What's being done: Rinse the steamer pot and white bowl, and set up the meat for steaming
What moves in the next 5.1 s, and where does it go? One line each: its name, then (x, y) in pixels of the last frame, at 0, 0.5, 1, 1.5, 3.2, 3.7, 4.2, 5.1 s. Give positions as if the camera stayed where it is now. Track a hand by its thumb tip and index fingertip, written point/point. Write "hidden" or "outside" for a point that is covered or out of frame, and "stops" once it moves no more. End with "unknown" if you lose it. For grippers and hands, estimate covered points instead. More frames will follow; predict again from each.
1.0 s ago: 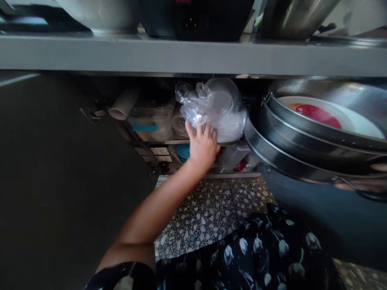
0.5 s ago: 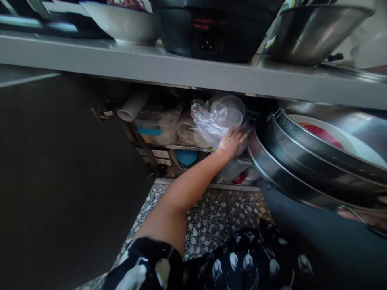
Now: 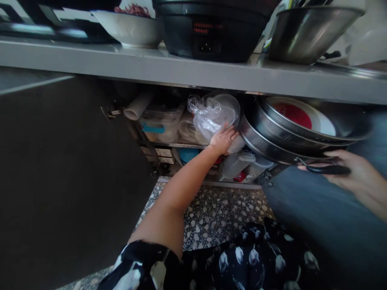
stack of steel steamer trays and plates: (302, 133) (280, 116) (273, 112) (266, 109) (266, 109) (266, 109) hidden hidden
clear plastic bag of round containers: (216, 121) (222, 122) (228, 118) (232, 116) (232, 116) (232, 116) (232, 116) hidden
grey cabinet door with black handle: (67, 181) (67, 181) (67, 181) (67, 181) (67, 181) (135, 171) (175, 164) (171, 149)
grey cabinet door with black handle: (336, 217) (336, 217) (336, 217) (336, 217) hidden hidden (278, 180) (272, 158)
left hand: (228, 152)/(239, 133) (232, 150)/(241, 133) (233, 150)/(241, 131) (243, 144)/(251, 124) unknown
right hand: (324, 151)/(325, 152) (302, 116)/(297, 121) unknown

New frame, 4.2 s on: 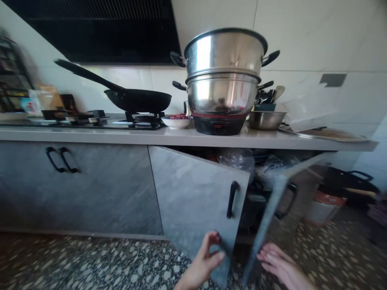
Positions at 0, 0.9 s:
grey cabinet door with black handle: (198, 205) (198, 189)
grey cabinet door with black handle: (287, 211) (278, 192)
left hand: (223, 258)/(216, 238) (241, 166)/(233, 167)
right hand: (265, 249)/(265, 249) (239, 205)/(240, 205)

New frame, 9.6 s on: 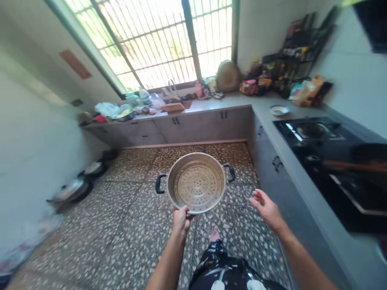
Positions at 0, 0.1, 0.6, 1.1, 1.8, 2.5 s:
perforated steel steamer pot with black handles: (196, 183) (191, 173) (180, 125) (140, 105) (141, 98) (154, 99)
wooden cutting board: (172, 107) (172, 107) (172, 107) (172, 107) (174, 97) (189, 99)
left hand: (189, 210)/(185, 203) (182, 193)/(177, 186) (172, 129)/(167, 128) (142, 110)/(141, 110) (142, 100)/(141, 101) (155, 102)/(155, 103)
right hand: (249, 200)/(251, 193) (220, 178)/(224, 177) (190, 131)/(192, 133) (167, 105)/(168, 104) (174, 92)/(175, 94) (194, 90)/(193, 89)

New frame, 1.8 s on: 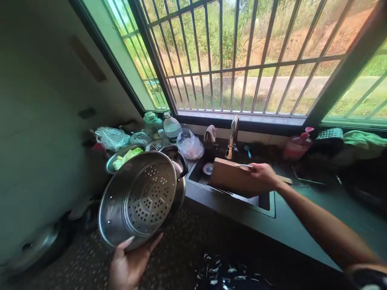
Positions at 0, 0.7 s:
perforated steel steamer pot with black handles: (142, 199) (186, 179)
wooden cutting board: (242, 178) (315, 229)
left hand: (137, 235)/(138, 216) (185, 202)/(185, 195)
right hand: (249, 169)/(248, 169) outside/(383, 230)

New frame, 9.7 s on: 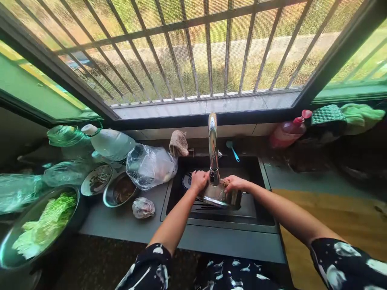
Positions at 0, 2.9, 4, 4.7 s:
perforated steel steamer pot with black handles: (218, 193) (234, 194) (218, 199) (213, 195)
left hand: (208, 172)/(209, 178) (228, 178)/(222, 180) (209, 177)/(208, 190) (202, 178)/(197, 185)
right hand: (226, 194)/(223, 190) (233, 191)/(228, 189) (212, 187)/(213, 183) (234, 177)/(231, 176)

